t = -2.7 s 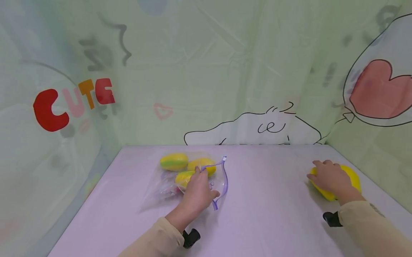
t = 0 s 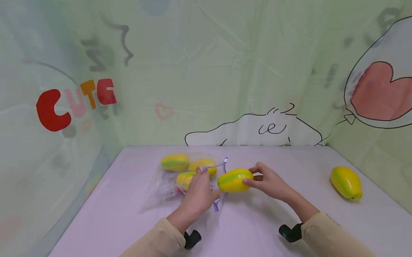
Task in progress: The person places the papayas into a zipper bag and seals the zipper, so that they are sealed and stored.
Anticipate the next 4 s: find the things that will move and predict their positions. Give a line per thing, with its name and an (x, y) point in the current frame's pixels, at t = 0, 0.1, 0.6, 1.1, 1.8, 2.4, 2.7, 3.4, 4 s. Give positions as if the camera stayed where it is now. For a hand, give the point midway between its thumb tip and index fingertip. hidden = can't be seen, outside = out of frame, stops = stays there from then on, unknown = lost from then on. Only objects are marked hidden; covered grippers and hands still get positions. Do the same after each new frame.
yellow-green papaya: (235, 181) (232, 181) (224, 183) (216, 184) (206, 190) (201, 194) (197, 197) (190, 202) (186, 199)
right hand: (255, 177) (251, 178) (242, 181) (232, 183) (226, 188) (226, 191) (225, 195) (221, 195) (231, 192)

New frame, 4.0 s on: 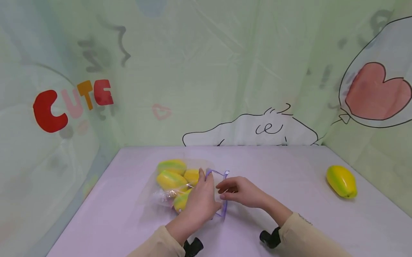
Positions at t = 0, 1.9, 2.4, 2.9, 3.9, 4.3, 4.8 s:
yellow-green papaya: (342, 182) hidden hidden (325, 186) (273, 181) (250, 177) (232, 177)
left hand: (225, 188) (223, 181) (224, 182) (225, 184) (224, 184) (220, 171) (221, 170)

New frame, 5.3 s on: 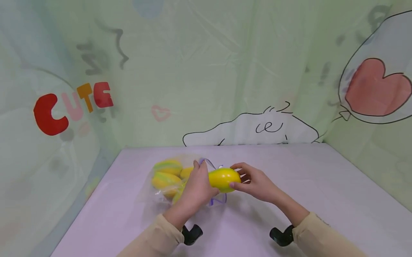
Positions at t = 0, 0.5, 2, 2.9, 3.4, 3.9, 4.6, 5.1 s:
clear zipper bag with purple seal: (183, 183) (183, 189) (180, 187) (183, 189) (183, 190) (182, 190) (182, 193) (183, 194)
yellow-green papaya: (180, 195) (183, 200) (185, 193) (188, 197) (188, 198) (187, 198) (187, 202) (182, 204)
yellow-green papaya: (223, 180) (227, 192) (224, 183) (218, 187) (218, 186) (217, 184) (228, 195) (225, 206)
left hand: (221, 175) (223, 192) (221, 181) (228, 189) (228, 191) (224, 185) (222, 201) (223, 199)
right hand: (239, 176) (243, 190) (242, 186) (231, 188) (231, 186) (230, 181) (241, 189) (238, 200)

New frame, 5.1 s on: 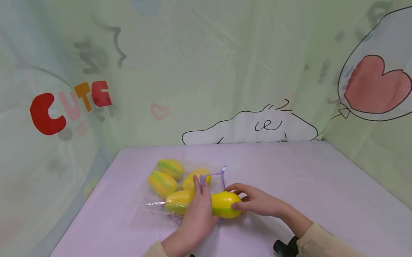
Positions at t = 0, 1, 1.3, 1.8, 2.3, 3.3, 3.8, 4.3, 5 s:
clear zipper bag with purple seal: (182, 193) (189, 194) (187, 194) (187, 195) (186, 196) (187, 196) (189, 198) (191, 199) (194, 198)
yellow-green papaya: (181, 203) (178, 204) (178, 206) (180, 208) (180, 208) (179, 209) (182, 216) stops
yellow-green papaya: (224, 205) (208, 192) (208, 189) (208, 190) (208, 190) (209, 190) (211, 192) stops
left hand: (221, 198) (228, 193) (229, 194) (231, 196) (231, 195) (235, 204) (252, 222) (230, 171) (229, 162)
right hand: (237, 199) (225, 183) (227, 183) (229, 183) (234, 180) (235, 168) (234, 163) stops

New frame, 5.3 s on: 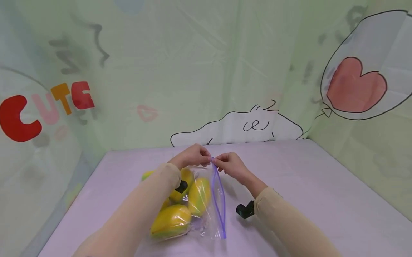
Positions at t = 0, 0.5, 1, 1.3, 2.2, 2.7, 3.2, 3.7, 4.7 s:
left hand: (221, 161) (223, 160) (216, 154) (212, 153) (211, 149) (217, 150) (218, 156) (176, 159) unknown
right hand: (223, 161) (224, 161) (223, 172) (226, 186) (233, 213) (241, 238) (230, 192) (229, 163) unknown

